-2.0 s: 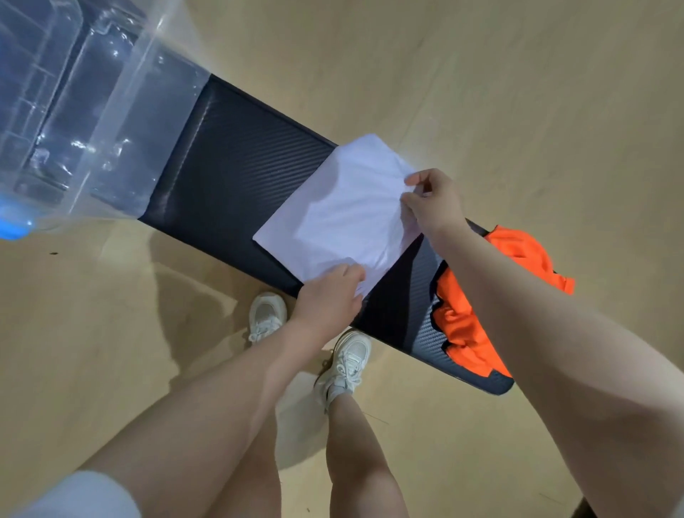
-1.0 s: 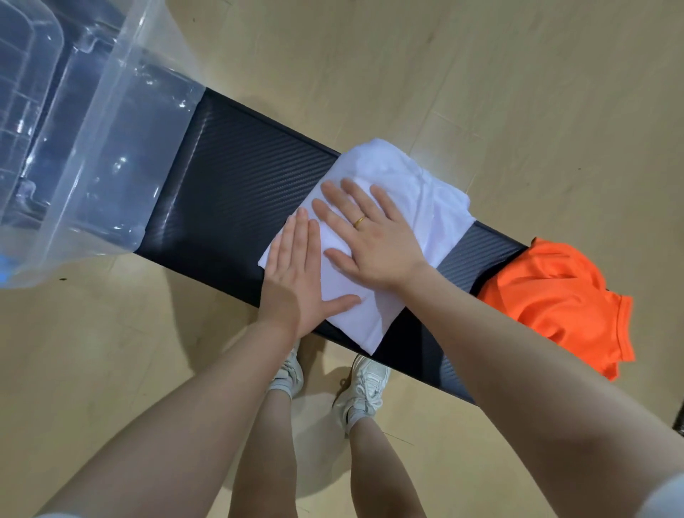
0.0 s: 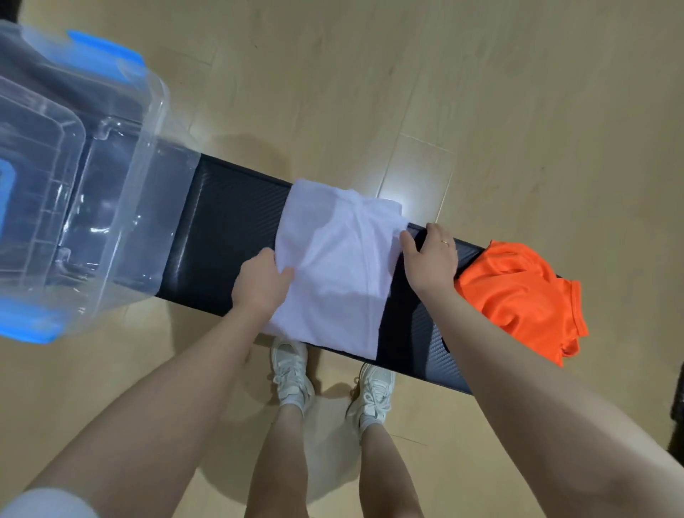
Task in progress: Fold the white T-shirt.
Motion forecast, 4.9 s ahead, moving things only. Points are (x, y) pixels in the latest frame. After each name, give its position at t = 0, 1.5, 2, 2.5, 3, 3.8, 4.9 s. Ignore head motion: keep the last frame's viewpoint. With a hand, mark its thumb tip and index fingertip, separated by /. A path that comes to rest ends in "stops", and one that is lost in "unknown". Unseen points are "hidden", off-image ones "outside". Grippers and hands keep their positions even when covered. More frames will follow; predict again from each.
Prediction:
white T-shirt: (336, 267) (329, 269) (332, 277) (328, 273) (333, 276) (324, 327) (117, 195)
left hand: (287, 265)/(275, 272) (259, 289)/(269, 288) (295, 299)/(275, 307) (317, 305)/(300, 236) (304, 270)/(291, 233) (285, 335)/(273, 328) (65, 232)/(76, 241)
right hand: (403, 232)/(425, 227) (385, 297)/(379, 280) (379, 309)/(384, 304) (329, 284)/(369, 238) (388, 287)/(422, 268) (345, 317)/(351, 307) (122, 143)/(137, 133)

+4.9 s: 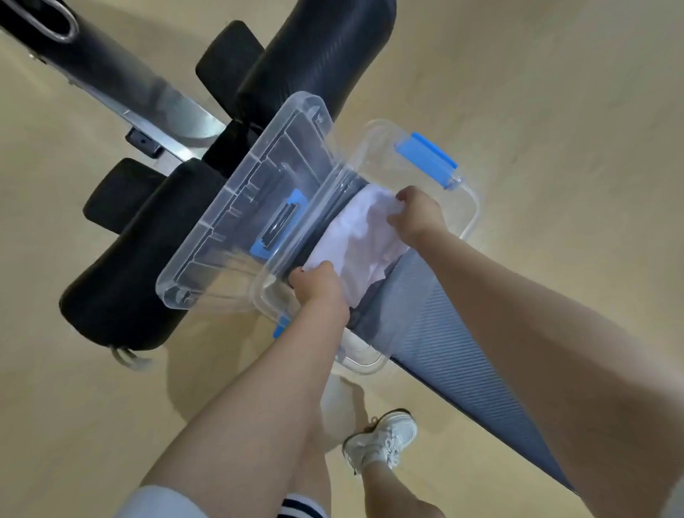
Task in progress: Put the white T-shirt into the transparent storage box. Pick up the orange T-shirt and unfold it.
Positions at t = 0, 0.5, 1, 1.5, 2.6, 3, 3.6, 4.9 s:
orange T-shirt: (658, 447) (658, 447) (658, 447) (617, 430) outside hidden hidden hidden
left hand: (325, 265)/(313, 267) (441, 256)/(456, 249) (671, 440)/(681, 445) (614, 443)/(619, 438) unknown
right hand: (396, 210)/(396, 199) (562, 272)/(547, 252) outside (638, 446)/(641, 431) unknown

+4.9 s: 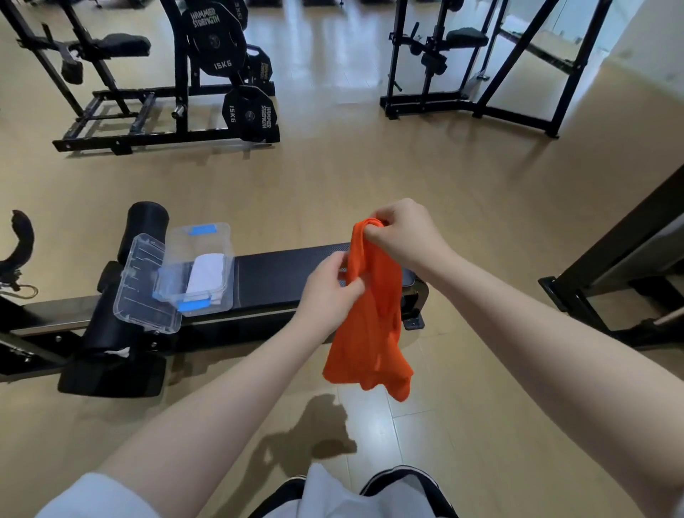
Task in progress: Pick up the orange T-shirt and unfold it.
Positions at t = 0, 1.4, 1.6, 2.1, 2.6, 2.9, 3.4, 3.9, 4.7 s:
orange T-shirt: (372, 315) (369, 260) (363, 239) (377, 321) (373, 312) (379, 310) (446, 283) (540, 319) (545, 288)
left hand: (363, 272)/(365, 264) (360, 187)/(363, 176) (327, 163)/(334, 151) (387, 323)/(376, 323) (372, 247)/(382, 251) (403, 233)/(405, 254) (422, 275)/(428, 280) (534, 241)/(555, 250) (482, 301)/(487, 296)
right hand: (371, 227)/(373, 241) (371, 284)/(376, 275) (389, 277)/(378, 281) (389, 239)/(388, 238) (375, 266)/(381, 282) (403, 247)/(399, 264) (483, 222)/(484, 222) (556, 275)/(538, 243) (596, 209)/(594, 204)

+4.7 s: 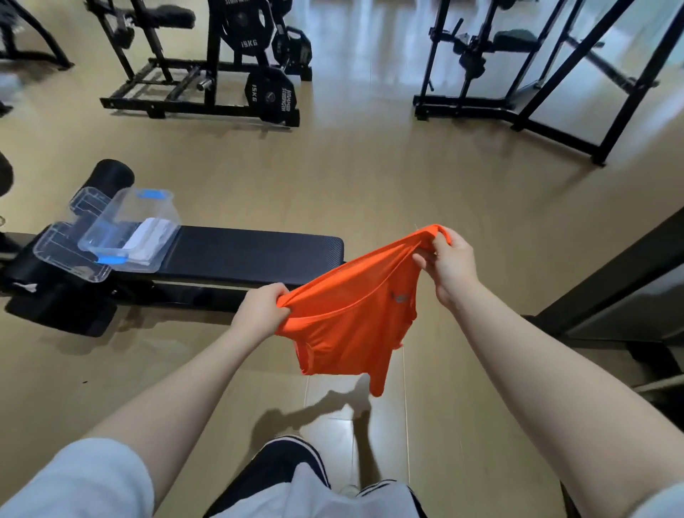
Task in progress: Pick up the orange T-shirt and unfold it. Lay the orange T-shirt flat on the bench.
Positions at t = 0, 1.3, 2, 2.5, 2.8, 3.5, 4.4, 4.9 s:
orange T-shirt: (355, 312) (326, 185) (240, 239) (245, 253) (253, 254) (270, 249) (278, 248) (269, 253)
left hand: (282, 309)/(289, 305) (304, 173)/(292, 178) (167, 252)/(164, 253) (192, 264)/(165, 271) (277, 261)/(267, 255) (324, 243)/(322, 255) (331, 250)/(311, 247) (342, 258)/(303, 262)
right hand: (429, 236)/(421, 229) (335, 120)/(335, 121) (207, 193)/(210, 200) (231, 217)/(227, 217) (295, 225)/(294, 230) (333, 247)/(331, 250) (347, 221)/(346, 226) (325, 240)/(320, 242)

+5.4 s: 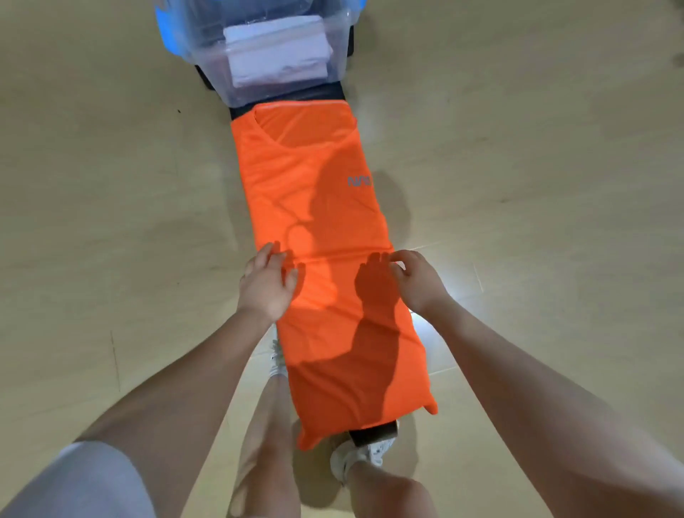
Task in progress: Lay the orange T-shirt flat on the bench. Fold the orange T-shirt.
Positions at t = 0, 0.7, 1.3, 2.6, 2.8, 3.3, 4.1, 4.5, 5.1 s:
orange T-shirt: (329, 267) (320, 236) (314, 224) (333, 302) (344, 346) (347, 339) (340, 332) stops
left hand: (293, 268)/(284, 250) (249, 128)/(230, 120) (235, 115)/(236, 111) (226, 228)/(222, 227) (261, 343)/(273, 356) (280, 435)/(299, 438) (262, 274)/(257, 256) (275, 263)/(263, 272) (233, 258)/(230, 234)
right hand: (391, 264)/(387, 259) (367, 129)/(368, 135) (357, 132)/(354, 137) (460, 213)/(450, 227) (459, 312)/(481, 327) (454, 397)/(449, 380) (351, 263)/(347, 263) (320, 242)/(322, 230) (325, 245)/(331, 237)

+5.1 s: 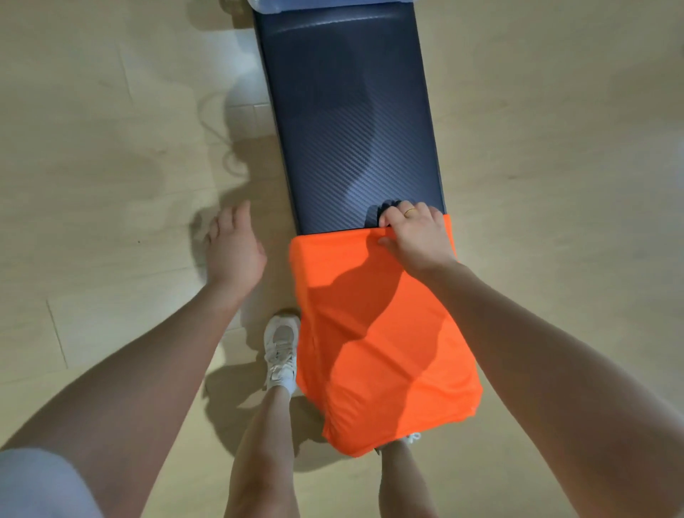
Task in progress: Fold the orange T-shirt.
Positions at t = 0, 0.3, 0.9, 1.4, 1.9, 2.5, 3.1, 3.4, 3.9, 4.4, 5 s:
orange T-shirt: (383, 336) (389, 333) (395, 328) (385, 330) (384, 325) (394, 320) (390, 321) (390, 321) (383, 321) (360, 342) (329, 386)
left hand: (253, 239)/(245, 203) (387, 267)/(371, 226) (393, 262)/(358, 221) (390, 266)/(362, 218) (387, 265)/(368, 215) (368, 328)/(402, 282) (343, 286)/(372, 253) (312, 264)/(311, 212) (313, 255)/(304, 237) (255, 281)/(257, 280) (202, 298)/(189, 295)
right hand: (379, 233)/(384, 222) (378, 226)/(383, 215) (431, 219)/(433, 192) (451, 221)/(421, 226) (487, 302)/(475, 311) (386, 366)/(420, 347) (360, 434)/(375, 443) (327, 397)/(340, 398) (327, 403)/(330, 388) (315, 441)/(315, 441) (260, 495)/(262, 490)

